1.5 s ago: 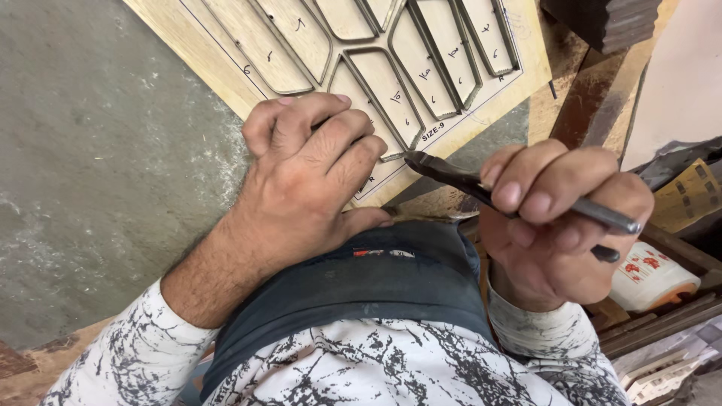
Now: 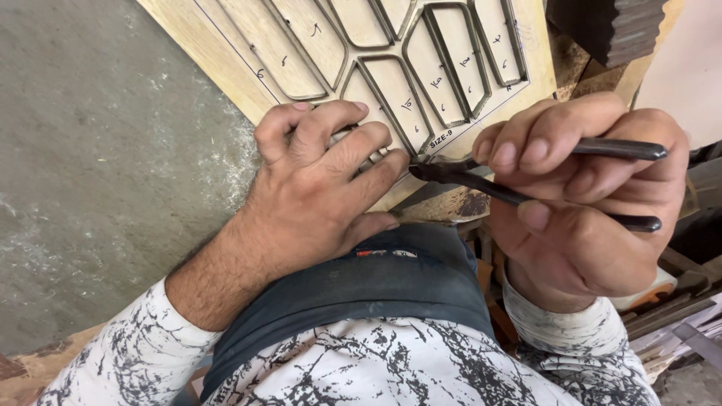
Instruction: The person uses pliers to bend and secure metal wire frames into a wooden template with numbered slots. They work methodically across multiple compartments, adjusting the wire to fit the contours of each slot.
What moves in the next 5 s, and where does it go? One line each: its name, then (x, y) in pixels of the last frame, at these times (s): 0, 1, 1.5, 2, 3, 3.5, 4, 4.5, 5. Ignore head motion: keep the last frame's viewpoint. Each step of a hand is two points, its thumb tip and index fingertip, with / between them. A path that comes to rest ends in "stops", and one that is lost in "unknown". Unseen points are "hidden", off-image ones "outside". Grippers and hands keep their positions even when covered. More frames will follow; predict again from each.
black metal pliers: (491, 184) (472, 183) (421, 137) (514, 175) (479, 221) (516, 205) (503, 201) (509, 199) (512, 214)
wooden template board with metal frames: (372, 59) (375, 63) (357, 66) (372, 60) (386, 63) stops
right hand: (543, 188)/(594, 182) (506, 188)/(578, 140) (432, 119)/(416, 110) (561, 182)/(629, 164) (502, 258)/(578, 266) (567, 224)/(642, 216) (557, 228)/(624, 221) (555, 207)/(584, 207) (543, 214)/(543, 234)

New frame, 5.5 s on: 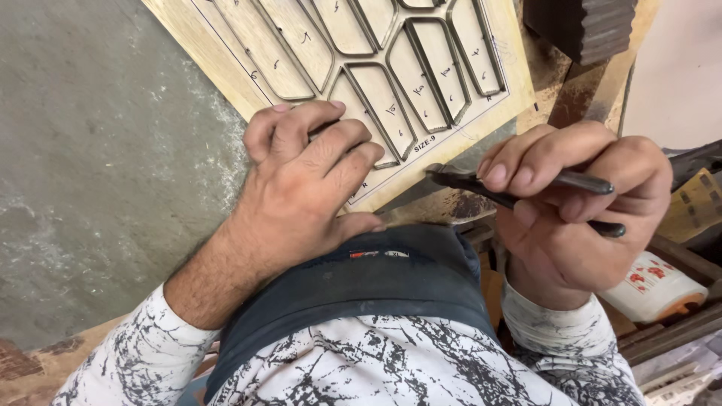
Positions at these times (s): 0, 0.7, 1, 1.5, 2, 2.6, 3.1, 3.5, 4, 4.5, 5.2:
black metal pliers: (502, 195) (497, 196) (498, 199) (495, 206) (481, 242) (473, 262) (471, 254) (426, 231) (401, 229) (386, 236) (376, 243)
wooden template board with metal frames: (361, 63) (346, 52) (350, 53) (341, 52) (375, 83) (401, 98) (410, 80) (411, 78) (406, 85) stops
left hand: (374, 228)/(382, 154) (377, 217)/(399, 157) (348, 203)/(283, 112) (351, 233)/(261, 134) (340, 244)/(273, 131) (329, 247)/(290, 124) (332, 235)/(292, 120) (364, 234)/(326, 184) (355, 233)/(337, 192) stops
right hand: (537, 196)/(583, 202) (515, 194)/(567, 201) (519, 200)/(566, 208) (517, 201)/(558, 210) (500, 233)/(538, 251) (490, 258)/(524, 271) (491, 254)/(531, 266) (452, 232)/(503, 243) (437, 218)/(466, 241) (417, 232)/(451, 255) (405, 223)/(432, 255)

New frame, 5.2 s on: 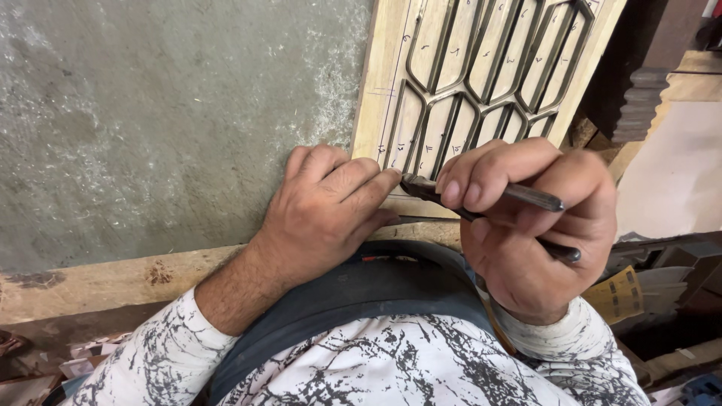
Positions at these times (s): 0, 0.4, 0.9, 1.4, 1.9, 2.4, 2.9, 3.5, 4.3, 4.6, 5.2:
black metal pliers: (467, 210) (505, 230) (416, 154) (499, 190) (466, 191) (461, 196) (457, 200) (458, 199) (435, 164) (480, 171) (464, 187)
left hand: (391, 226)/(394, 178) (392, 223)/(375, 133) (389, 231)/(384, 141) (385, 224)/(380, 122) (389, 221)/(380, 118) (393, 221)/(410, 158) (390, 220)/(409, 166) (391, 222)/(408, 166) (389, 224)/(386, 120) (393, 220)/(403, 154) (392, 213)/(405, 160)
right hand: (494, 197)/(536, 217) (478, 215)/(483, 234) (433, 157)/(404, 158) (549, 182)/(611, 167) (496, 194)/(551, 181) (500, 188)/(546, 188) (501, 182)/(532, 200) (493, 178)/(550, 158) (463, 148)/(473, 34) (522, 161)/(580, 143) (503, 177)/(557, 172)

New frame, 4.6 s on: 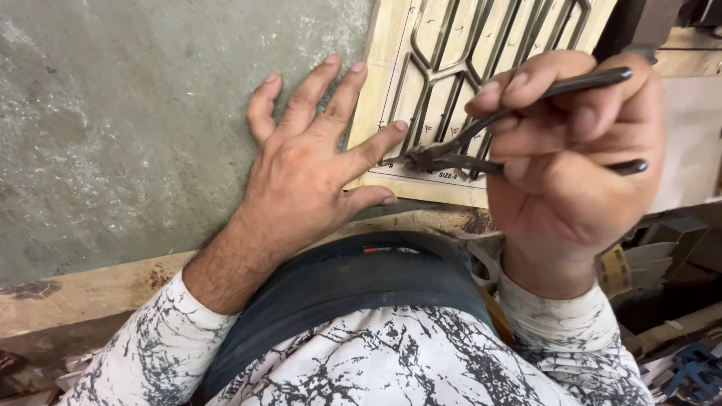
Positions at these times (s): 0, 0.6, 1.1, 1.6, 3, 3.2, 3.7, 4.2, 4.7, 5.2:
black metal pliers: (483, 150) (467, 167) (465, 170) (456, 163) (504, 147) (477, 159) (467, 173) (463, 175) (461, 169) (449, 153)
left hand: (392, 204)/(402, 136) (391, 197)/(404, 142) (389, 197)/(400, 145) (389, 198)/(400, 142) (389, 205)/(381, 108) (389, 204)/(380, 107) (393, 198)/(408, 144) (391, 197)/(410, 145) (391, 195)/(409, 143) (387, 195)/(403, 142)
right hand: (525, 139)/(585, 118) (506, 156)/(562, 148) (505, 153)/(549, 164) (483, 123)/(522, 100) (561, 123)/(634, 82) (512, 162)/(582, 132) (493, 168)/(554, 153) (483, 168)/(551, 157) (486, 150)/(554, 131) (467, 130)/(511, 79)

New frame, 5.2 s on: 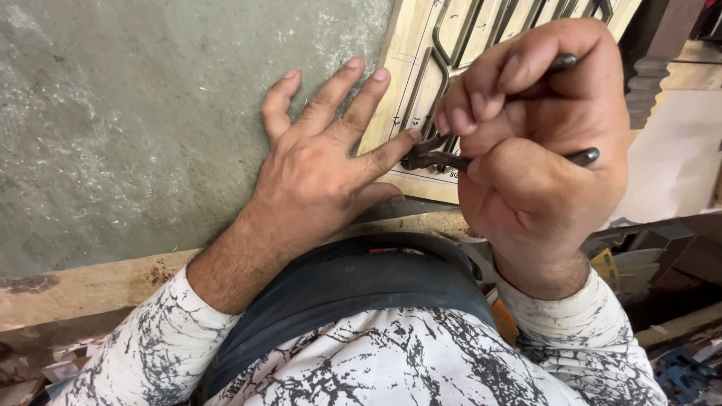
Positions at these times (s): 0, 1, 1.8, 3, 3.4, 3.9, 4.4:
black metal pliers: (463, 156) (492, 142) (477, 167) (423, 120) (519, 166) (506, 174) (491, 176)
wooden template board with metal frames: (496, 65) (490, 72) (497, 70) (493, 84) (499, 80) stops
left hand: (394, 194)/(413, 142) (394, 205)/(390, 102) (396, 196)/(411, 143) (394, 211)/(398, 103) (394, 205)/(395, 102) stops
right hand: (481, 133)/(529, 84) (537, 121)/(580, 77) (504, 173)/(554, 151) (445, 117)/(405, 87) (570, 155)/(637, 134) (540, 196)/(600, 173) (524, 201)/(584, 172)

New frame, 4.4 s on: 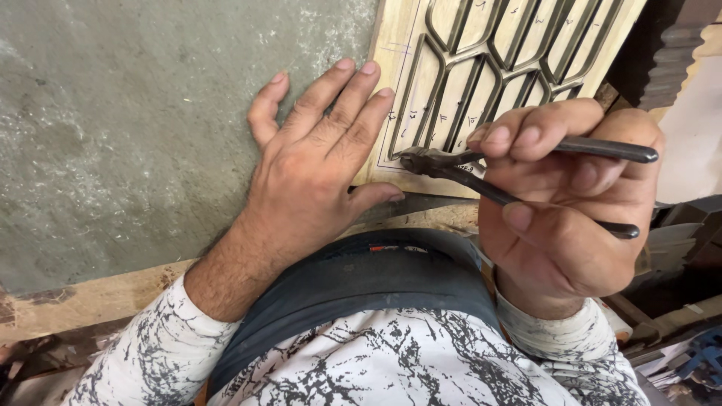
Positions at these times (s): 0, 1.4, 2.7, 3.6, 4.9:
black metal pliers: (487, 177) (473, 190) (470, 196) (450, 211) (462, 212)
right hand: (524, 203)/(589, 174) (500, 224)/(568, 203) (498, 237)/(569, 221) (478, 245)/(542, 242) (475, 245)/(549, 260)

